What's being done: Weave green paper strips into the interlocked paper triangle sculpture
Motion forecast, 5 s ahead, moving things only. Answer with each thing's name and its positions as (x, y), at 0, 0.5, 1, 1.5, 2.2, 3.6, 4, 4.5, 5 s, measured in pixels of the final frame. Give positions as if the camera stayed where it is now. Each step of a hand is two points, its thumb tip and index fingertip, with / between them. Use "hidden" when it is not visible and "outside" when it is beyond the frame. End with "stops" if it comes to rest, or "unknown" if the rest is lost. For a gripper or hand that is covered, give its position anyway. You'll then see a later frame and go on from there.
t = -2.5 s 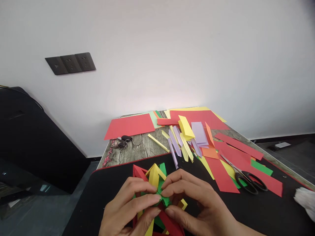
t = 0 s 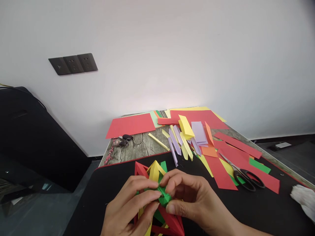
right hand: (166, 213)/(168, 197) (164, 211)/(165, 193) (165, 210)/(164, 192) (166, 212)/(165, 195) (165, 212)/(165, 194) (163, 210)/(162, 189) (167, 205)/(155, 188) (166, 204)/(156, 188) (167, 199)/(157, 189)

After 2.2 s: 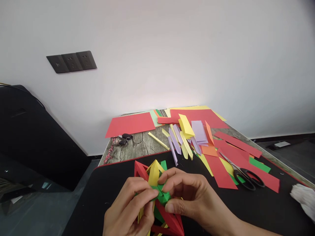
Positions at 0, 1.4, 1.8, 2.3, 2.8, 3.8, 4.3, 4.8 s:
right hand: (166, 212)/(165, 194) (163, 210)/(162, 188) (167, 204)/(155, 188) (166, 204)/(156, 188) (167, 199)/(157, 189) (170, 206)/(160, 191) (162, 193)/(164, 196) (168, 199)/(166, 187)

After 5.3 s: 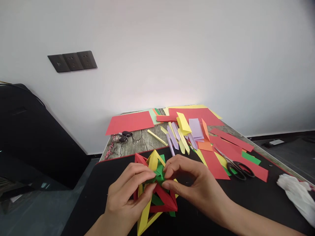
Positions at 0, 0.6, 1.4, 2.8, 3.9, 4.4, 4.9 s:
right hand: (161, 185)/(167, 182) (161, 183)/(167, 186) (160, 185)/(166, 184) (160, 185)/(167, 184) (160, 179)/(157, 176) (159, 182)/(155, 178) (160, 183)/(155, 179)

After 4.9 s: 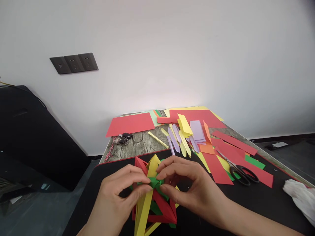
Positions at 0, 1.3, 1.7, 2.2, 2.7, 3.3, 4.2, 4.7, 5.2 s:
left hand: (150, 182)/(152, 186) (151, 186)/(154, 186) (153, 181)/(151, 184) (155, 183)/(153, 187) (151, 190)/(153, 192) (150, 191)/(156, 198) (148, 178)/(147, 187) (152, 181)/(147, 189) (151, 188)/(154, 198)
right hand: (161, 189)/(156, 185) (162, 185)/(155, 189) (163, 184)/(154, 185) (164, 185)/(157, 186) (163, 191)/(152, 188) (160, 190)/(152, 188) (161, 194)/(155, 195) (161, 195)/(154, 193) (159, 195)/(156, 191)

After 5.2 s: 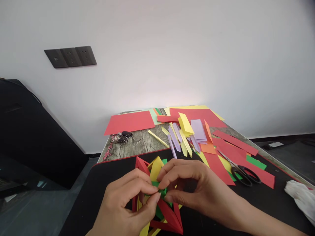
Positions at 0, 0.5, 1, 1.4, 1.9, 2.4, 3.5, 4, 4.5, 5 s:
red, yellow and green paper triangle sculpture: (157, 197) (154, 201) (156, 224) (162, 226) (162, 223) stops
left hand: (154, 190)/(158, 202) (146, 181)/(143, 178) (129, 215)/(123, 204) (157, 204)/(155, 204) (158, 192)/(156, 196) (167, 190)/(157, 201) (168, 193)/(158, 205) (168, 191)/(158, 205) (168, 189)/(159, 204) (168, 188)/(157, 206)
right hand: (163, 198)/(160, 194) (164, 195)/(159, 197) (170, 199)/(164, 202) (168, 195)/(162, 191) (167, 194)/(163, 188) (166, 193)/(166, 192) (170, 196)/(168, 194) (166, 193)/(170, 187) (167, 194)/(172, 194) (165, 190)/(172, 197)

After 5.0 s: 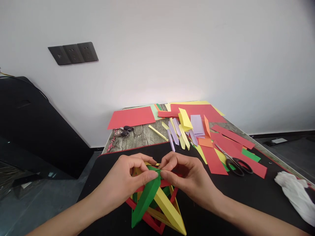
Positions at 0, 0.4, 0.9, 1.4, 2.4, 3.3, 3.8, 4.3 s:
left hand: (162, 171)/(152, 186) (157, 172)/(150, 187) (156, 175)/(150, 186) (157, 174)/(151, 186) (155, 173)/(149, 182) (156, 171)/(147, 185) stops
right hand: (160, 173)/(165, 179) (159, 174)/(165, 177) (160, 172)/(163, 177) (160, 174)/(163, 177) (161, 172)/(160, 173) (159, 174)/(161, 179) stops

